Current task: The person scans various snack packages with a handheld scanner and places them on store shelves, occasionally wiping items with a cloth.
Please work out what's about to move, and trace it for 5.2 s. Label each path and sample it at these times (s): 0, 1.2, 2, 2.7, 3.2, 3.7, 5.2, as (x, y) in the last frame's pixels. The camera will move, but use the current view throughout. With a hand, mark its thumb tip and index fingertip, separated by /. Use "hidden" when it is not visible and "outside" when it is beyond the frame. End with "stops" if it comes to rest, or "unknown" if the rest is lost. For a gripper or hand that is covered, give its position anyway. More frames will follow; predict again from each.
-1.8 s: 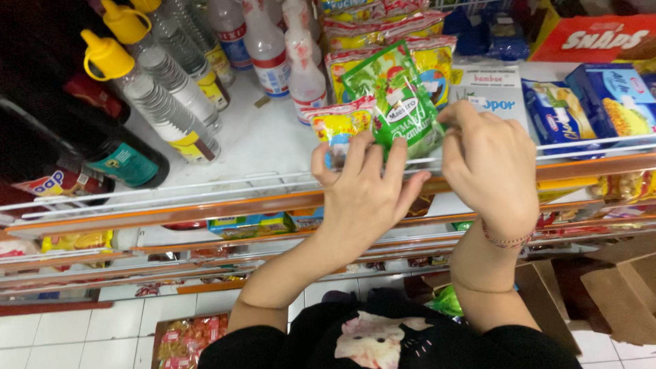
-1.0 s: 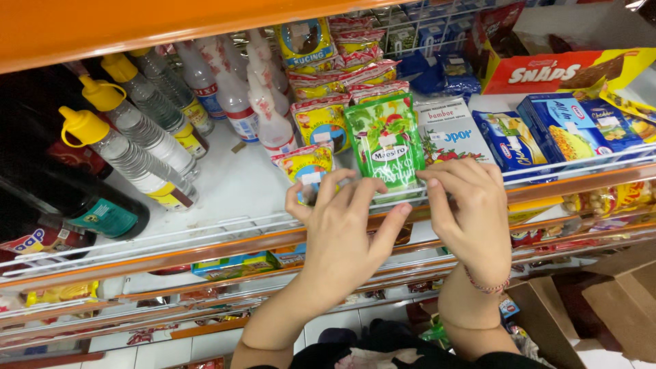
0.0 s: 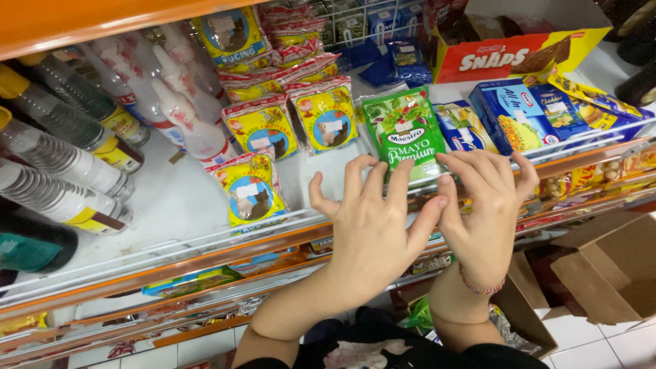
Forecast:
green Maestro mayonnaise pouch: (405, 133) (396, 144) hidden hidden hidden hidden hidden
yellow Kucing sachet: hidden hidden (488, 297) (488, 297) (485, 292) (544, 280) (605, 284)
left hand: (439, 204)/(406, 167) (453, 282)/(457, 261) (491, 304)/(489, 296) (443, 289)/(440, 290) (444, 293)/(442, 291) (477, 292)/(475, 290) (461, 304)/(444, 277)
right hand: (443, 175)/(440, 159) (472, 248)/(478, 235) (534, 314)/(534, 310) (497, 324)/(495, 321) (492, 327)/(490, 323) (498, 318)/(512, 305) (570, 303)/(550, 290)

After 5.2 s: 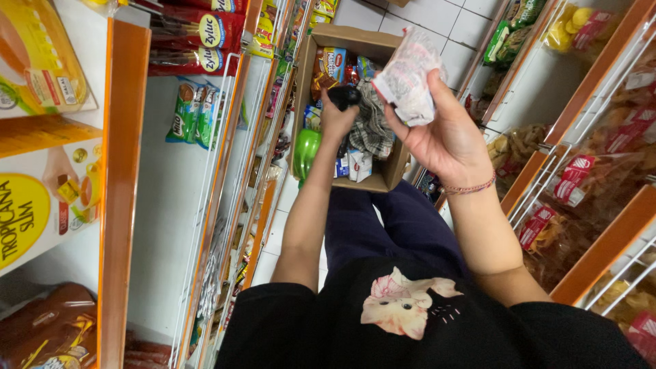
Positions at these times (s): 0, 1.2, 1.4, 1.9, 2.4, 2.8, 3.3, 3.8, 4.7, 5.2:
yellow Kucing sachet: (408, 78) (370, 158) (363, 168) (372, 140) (384, 91) (392, 76) (411, 73) (389, 96) outside outside
black handheld barcode scanner: (343, 97) (300, 159) (315, 179) (320, 179) (366, 161) (334, 130) (339, 101) (347, 95) hidden hidden
left hand: (358, 109)/(324, 87) (320, 185)/(334, 144) (352, 213)/(343, 132) (369, 199)/(323, 122) (388, 178)/(362, 144) (363, 150)/(345, 133) (351, 125)/(333, 92) (358, 110)/(356, 87) (166, 334)/(90, 297) outside
right hand: (437, 72)/(407, 58) (381, 133)/(382, 128) (377, 132)/(379, 131) (380, 138)/(386, 85) (384, 95)/(401, 50) (412, 71)/(408, 48) (418, 89)/(439, 51) (411, 100)/(418, 80) (159, 332)/(132, 215) outside

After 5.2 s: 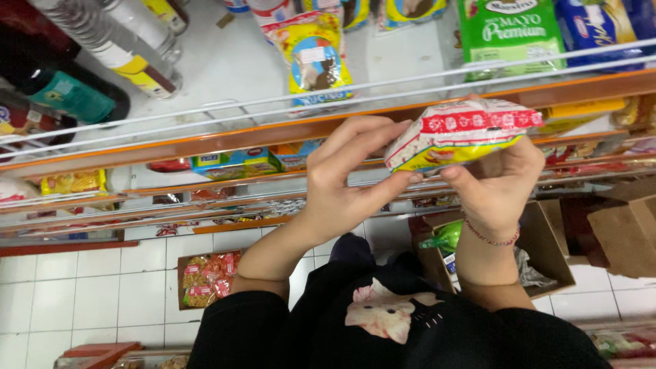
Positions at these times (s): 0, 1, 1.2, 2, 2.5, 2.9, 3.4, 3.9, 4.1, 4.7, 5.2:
yellow Kucing sachet: (313, 59) (314, 80) (318, 82) (328, 91) (337, 86) (329, 87) (338, 105) (338, 105) hidden hidden hidden
yellow Kucing sachet: (461, 135) (391, 69) (394, 70) (396, 79) (405, 71) (399, 76) (411, 102) (411, 102) (411, 102) hidden hidden
checked cloth: (566, 234) (566, 234) (566, 234) (566, 234) (566, 234) (566, 234) (566, 234) (566, 234) (566, 234) (503, 260) (496, 256)
left hand: (414, 175)/(401, 124) (314, 104)/(304, 67) (317, 114)/(310, 75) (321, 104)/(313, 59) (327, 98)/(323, 67) (332, 101)/(326, 84) (421, 181)/(423, 155) (549, 253)/(564, 242) (572, 257)/(585, 251) (487, 267)/(501, 243) (472, 261)/(474, 256)
right hand: (446, 170)/(467, 124) (394, 77)/(439, 20) (400, 83)/(446, 41) (405, 83)/(439, 64) (416, 72)/(428, 67) (409, 73)/(424, 79) (447, 126)/(465, 111) (621, 240)/(627, 239) outside (544, 268)/(542, 267) (498, 271)/(498, 267)

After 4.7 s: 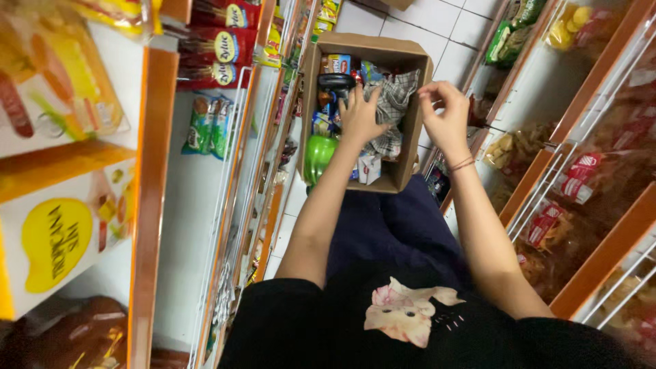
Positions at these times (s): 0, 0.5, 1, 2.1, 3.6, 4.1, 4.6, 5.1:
checked cloth: (391, 108) (386, 104) (410, 90) (376, 59) stops
olive green cloth: hidden (364, 89) (370, 99) (302, 98) (309, 119) (331, 246) (254, 323) (289, 308)
blue and white Roma Malkist cracker packs: (367, 168) (367, 168) (367, 168) (367, 168) (372, 134) (416, 140) (350, 203) (412, 125)
left hand: (385, 126)/(378, 83) (377, 121)/(375, 112) (366, 104)/(363, 95) (309, 122)/(290, 102) (346, 153)/(325, 112) (348, 254)/(353, 236) (328, 244)/(294, 197) (353, 244)/(344, 233)
right hand: (424, 93)/(422, 93) (402, 113)/(402, 105) (427, 94)/(429, 82) (375, 86)/(375, 72) (388, 165)/(376, 103) (415, 175)/(395, 134) (369, 206)/(361, 143) (416, 167)/(377, 125)

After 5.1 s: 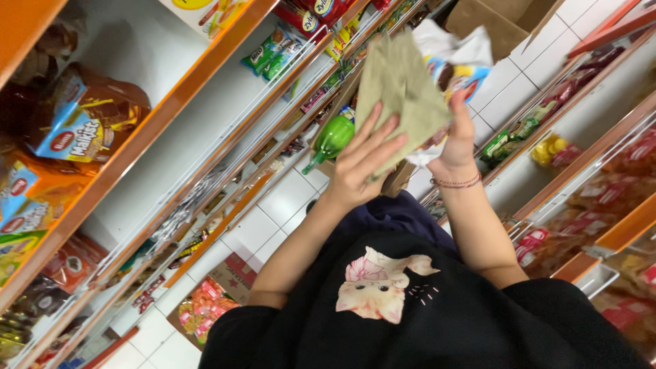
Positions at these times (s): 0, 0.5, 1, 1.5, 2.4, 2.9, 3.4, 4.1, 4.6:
checked cloth: (412, 62) (412, 62) (412, 62) (412, 62) (412, 62) (406, 89) (448, 82) (540, 107) (497, 149)
olive green cloth: (398, 97) (356, 80) (369, 88) (401, 40) (435, 104) (463, 83) stops
blue and white Roma Malkist cracker packs: (456, 77) (400, 125) (424, 90) (400, 129) (502, 99) (479, 139) (471, 151) (510, 136) (495, 127)
left hand: (390, 161)/(396, 133) (372, 121)/(360, 79) (369, 156)/(370, 120) (376, 110)/(376, 70) (411, 140)/(411, 127) (411, 115)/(395, 82) (430, 107)/(422, 93) (492, 148)/(493, 135) (446, 178)/(440, 149)
right hand: (460, 97)/(429, 73) (431, 109)/(409, 81) (425, 109)/(426, 61) (423, 113)/(410, 83) (541, 91)/(516, 76) (507, 130)/(486, 120) (497, 138)/(479, 131) (540, 128)/(504, 103) (545, 133)/(505, 101)

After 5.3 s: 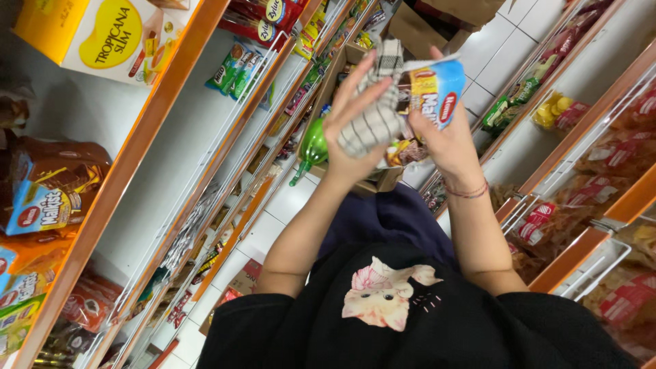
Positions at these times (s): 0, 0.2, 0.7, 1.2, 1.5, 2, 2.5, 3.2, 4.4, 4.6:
black handheld barcode scanner: (349, 88) (349, 88) (349, 88) (349, 88) (349, 88) (350, 90) (365, 79) (398, 144) hidden hidden
checked cloth: (371, 108) (391, 142) (354, 92) (402, 112) (406, 120) (403, 89) (403, 89) (403, 89) hidden hidden
blue and white Roma Malkist cracker packs: (428, 105) (453, 90) (412, 135) (458, 68) (481, 88) (459, 103) (445, 87) (424, 86) (352, 105) (300, 133)
left hand: (396, 123)/(388, 81) (401, 162)/(402, 138) (380, 137)/(356, 61) (426, 165)/(424, 144) (405, 125)/(392, 116) (372, 101)/(349, 98) (371, 102)/(369, 104) (386, 181)/(386, 144) (346, 114)/(322, 86) (288, 150)/(266, 123)
right hand: (417, 117)/(434, 59) (460, 96)/(458, 59) (424, 120)/(422, 76) (481, 85)/(455, 62) (510, 88)/(486, 71) (485, 110)/(460, 97) (474, 84)/(442, 76) (454, 74)/(430, 78) (361, 159)/(366, 113) (326, 171)/(368, 93)

